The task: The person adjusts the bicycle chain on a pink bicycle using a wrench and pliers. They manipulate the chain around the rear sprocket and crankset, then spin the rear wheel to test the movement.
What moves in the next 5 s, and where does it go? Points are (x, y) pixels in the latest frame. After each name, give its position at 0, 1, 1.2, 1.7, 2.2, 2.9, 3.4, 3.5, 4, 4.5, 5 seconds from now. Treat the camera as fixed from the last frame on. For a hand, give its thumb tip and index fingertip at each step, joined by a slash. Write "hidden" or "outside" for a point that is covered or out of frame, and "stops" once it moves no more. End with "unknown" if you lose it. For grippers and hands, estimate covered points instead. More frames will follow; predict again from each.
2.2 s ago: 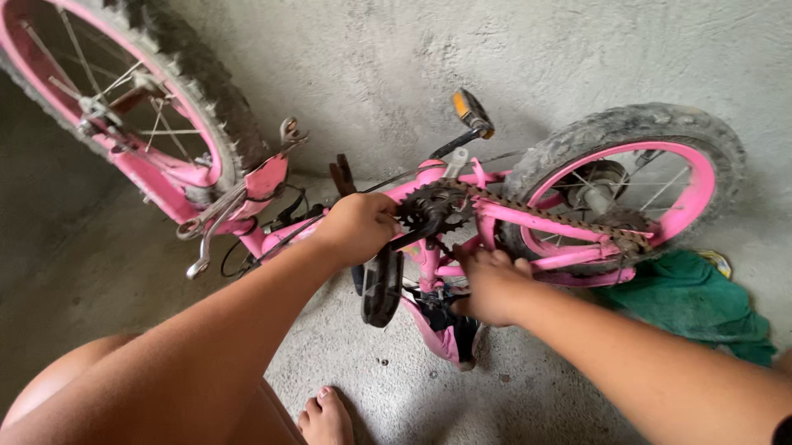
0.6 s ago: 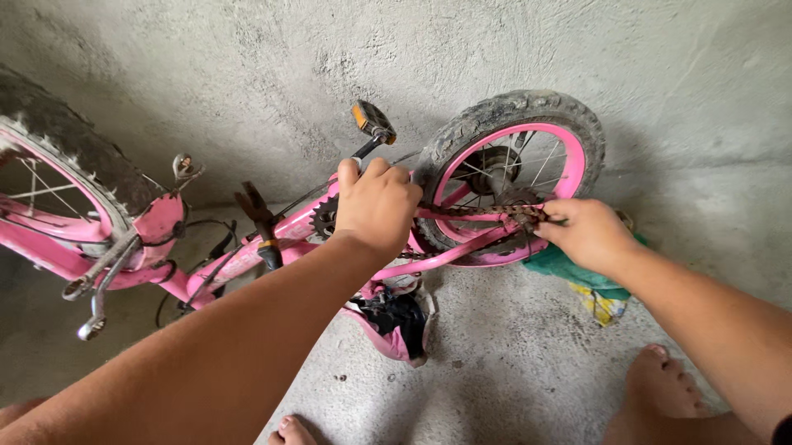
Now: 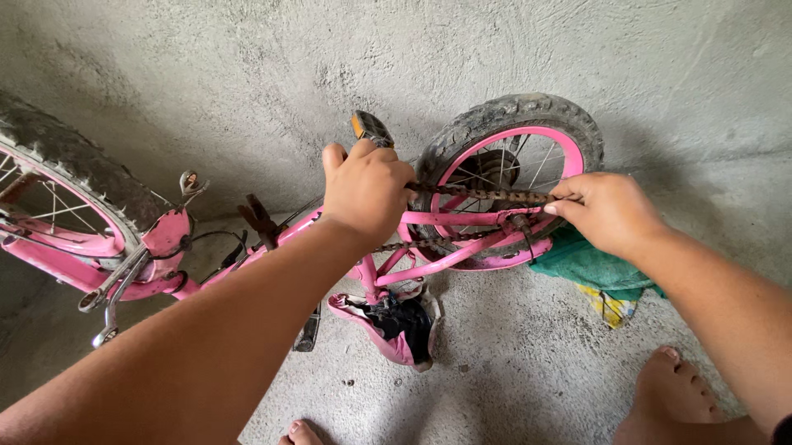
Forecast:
rusty bicycle chain: (476, 194) (473, 194) (454, 199) (395, 193) (383, 196) (381, 204) (363, 216) (362, 216) (364, 217) (404, 219) (412, 218)
black crankset with pedals: (353, 216) (353, 216) (362, 226) (346, 228) (347, 227) (342, 225) (339, 230) (340, 230) stops
left hand: (411, 196)/(407, 190) (409, 191)/(401, 182) (386, 193)/(382, 182) (265, 146)/(262, 129) (336, 215)/(338, 196) (324, 210)/(324, 197) (311, 224)/(319, 205) (308, 227)/(319, 206) (307, 233)/(316, 207) (309, 229)/(317, 206) (325, 221)/(322, 212)
right hand: (549, 210)/(552, 197) (549, 220)/(554, 205) (507, 207)/(512, 194) (402, 204)/(406, 187) (400, 216)/(404, 201) (397, 216)/(401, 202) (374, 226)/(381, 214) (375, 226)/(382, 213) (373, 229)/(380, 217) (388, 260)/(385, 247) (398, 297)/(385, 257)

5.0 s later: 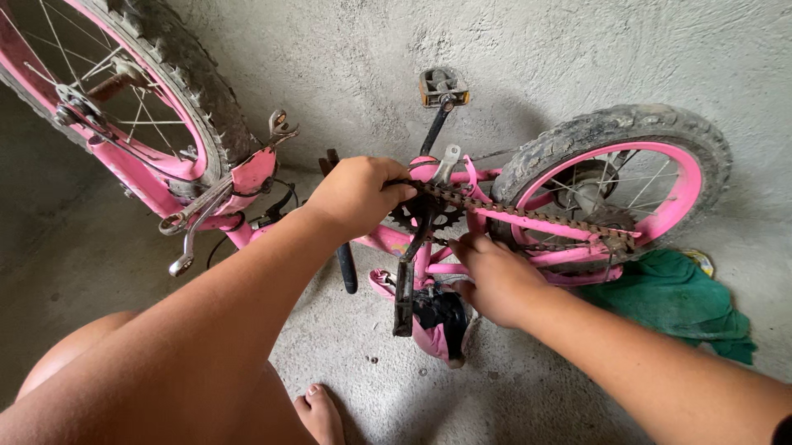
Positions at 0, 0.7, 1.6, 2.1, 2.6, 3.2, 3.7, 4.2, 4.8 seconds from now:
rusty bicycle chain: (501, 210) (496, 203) (477, 196) (474, 177) (479, 162) (492, 175) (519, 205) (519, 207) (527, 202)
left hand: (413, 194)/(408, 182) (390, 190)/(392, 173) (426, 175)/(420, 166) (416, 173)/(414, 168) (412, 174)/(414, 171) (405, 179)/(410, 176) (421, 196)/(422, 174) (425, 199)/(420, 174) (427, 188)/(420, 170)
right hand: (461, 288)/(453, 243) (445, 288)/(448, 235) (468, 231)/(475, 221) (492, 191)/(495, 180) (510, 175)/(513, 162) (531, 181)/(534, 168) (618, 179)/(621, 163) (611, 248)/(616, 228) (634, 233)/(635, 220)

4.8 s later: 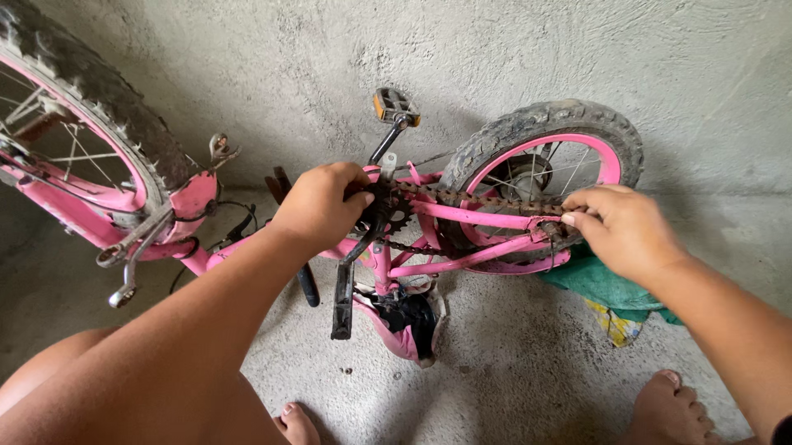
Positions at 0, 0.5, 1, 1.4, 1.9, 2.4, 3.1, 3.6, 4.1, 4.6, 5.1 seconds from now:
rusty bicycle chain: (468, 201) (465, 206) (463, 212) (467, 212) (465, 212) (452, 204) (452, 204) (452, 204) (452, 204) (466, 215) (463, 219)
silver combination wrench: (148, 225) (148, 225) (148, 225) (148, 225) (148, 225) (148, 225) (151, 209) (171, 134) (569, 225) (590, 280) (580, 279)
left hand: (370, 198)/(364, 182) (371, 205)/(366, 188) (370, 200)/(366, 189) (373, 198)/(369, 188) (373, 198)/(369, 187) (263, 174)/(248, 168) (154, 222)/(145, 217) (163, 184)/(160, 177) (436, 278)/(423, 232) (414, 227)/(415, 185) (396, 234)/(390, 188)
right hand: (565, 221)/(566, 208) (560, 232)/(559, 219) (601, 248)/(594, 243) (571, 271)/(569, 251) (563, 270)/(558, 259) (459, 310)/(462, 318) (362, 244)/(362, 256) (341, 230)/(338, 236) (545, 223)/(532, 233) (577, 271)/(571, 280) (564, 267)/(560, 277)

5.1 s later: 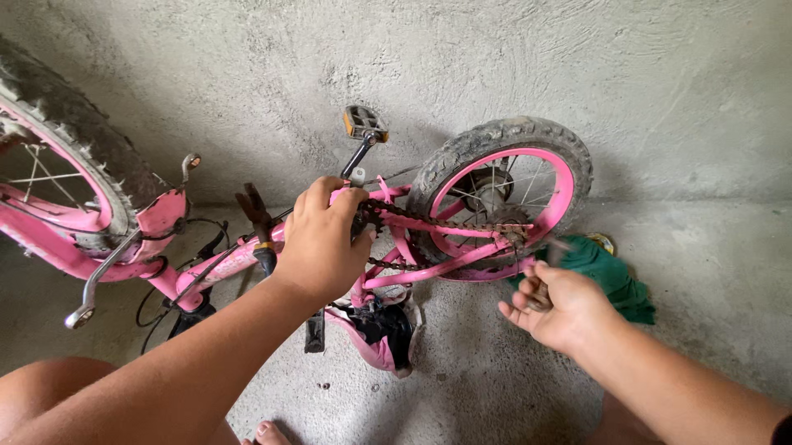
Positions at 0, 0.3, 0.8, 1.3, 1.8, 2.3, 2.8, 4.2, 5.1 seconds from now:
rusty bicycle chain: (433, 220) (429, 218) (431, 216) (433, 218) (433, 218) (433, 218) (433, 218) (457, 204) (459, 202)
silver combination wrench: (544, 274) (534, 294) (610, 244) (509, 289) (519, 269) (495, 267) (509, 240) (535, 300) (543, 271)
left hand: (369, 236)/(361, 193) (367, 241)/(364, 200) (366, 245)/(363, 207) (392, 281)/(405, 251) (389, 282)/(397, 257) (392, 264)/(403, 238) (390, 271)/(407, 217) (418, 195)/(417, 192) (389, 209)/(405, 204)
right hand: (530, 263)/(527, 273) (523, 278)/(518, 291) (596, 236)/(590, 247) (498, 291)/(491, 309) (507, 271)/(501, 285) (492, 291)/(491, 302) (496, 270)/(498, 287) (537, 312)/(532, 337) (541, 263)/(534, 286)

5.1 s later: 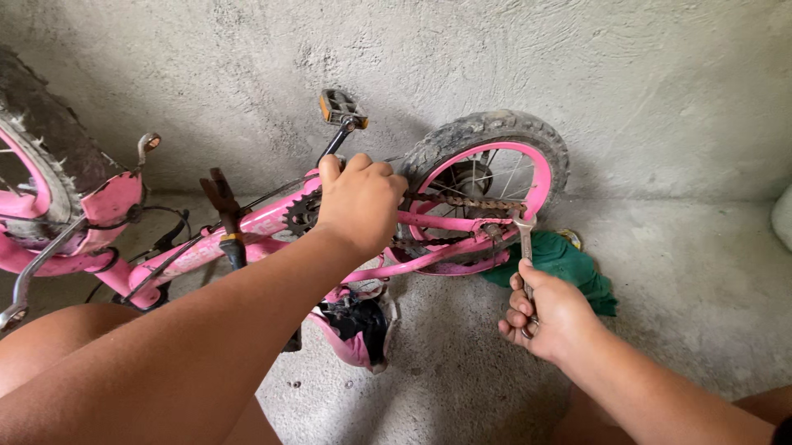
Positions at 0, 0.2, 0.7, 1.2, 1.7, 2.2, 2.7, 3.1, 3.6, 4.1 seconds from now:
rusty bicycle chain: (452, 200) (453, 202) (445, 217) (442, 215) (445, 213) (449, 213) (449, 216) (445, 216) (449, 207) (455, 201)
silver combination wrench: (527, 269) (525, 271) (522, 282) (561, 279) (558, 260) (536, 274) (540, 268) (536, 265) (539, 256) (539, 250)
left hand: (378, 206)/(394, 201) (387, 200)/(397, 199) (379, 218)/(391, 218) (382, 219)/(388, 218) (381, 219)/(390, 217) (385, 214)/(398, 212) (383, 220)/(396, 212) (382, 209)/(393, 209) (382, 207)/(394, 208) (387, 203)/(399, 201)
right hand: (524, 262)/(518, 285) (520, 270)/(512, 294) (519, 282)/(513, 306) (556, 276)/(565, 306) (563, 256)/(567, 285) (540, 272)/(541, 291) (541, 267)/(539, 288) (536, 266)/(532, 286) (539, 256)/(534, 279) (540, 259)/(534, 280)

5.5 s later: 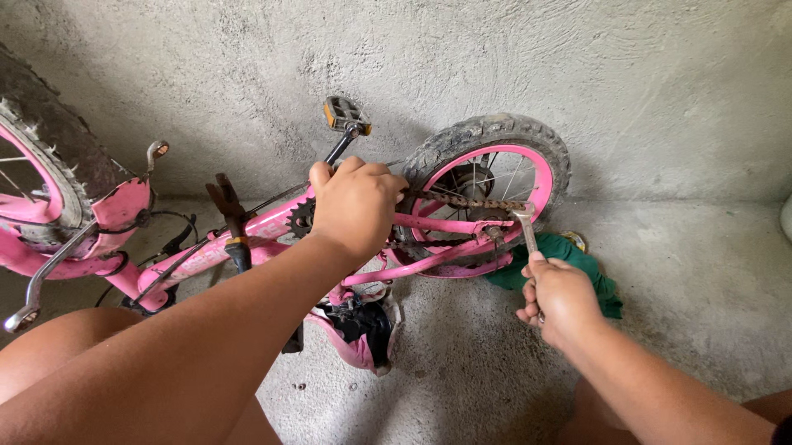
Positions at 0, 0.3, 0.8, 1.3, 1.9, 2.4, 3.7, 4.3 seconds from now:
silver combination wrench: (533, 252) (538, 250) (530, 254) (569, 228) (576, 231) (547, 228) (564, 241) (551, 275)
right hand: (534, 256)/(526, 276) (539, 255)/(534, 277) (531, 257)/(526, 277) (578, 234)/(583, 253) (591, 239)/(595, 255) (563, 234)/(563, 255) (575, 249)/(575, 269) (561, 277)/(564, 299)

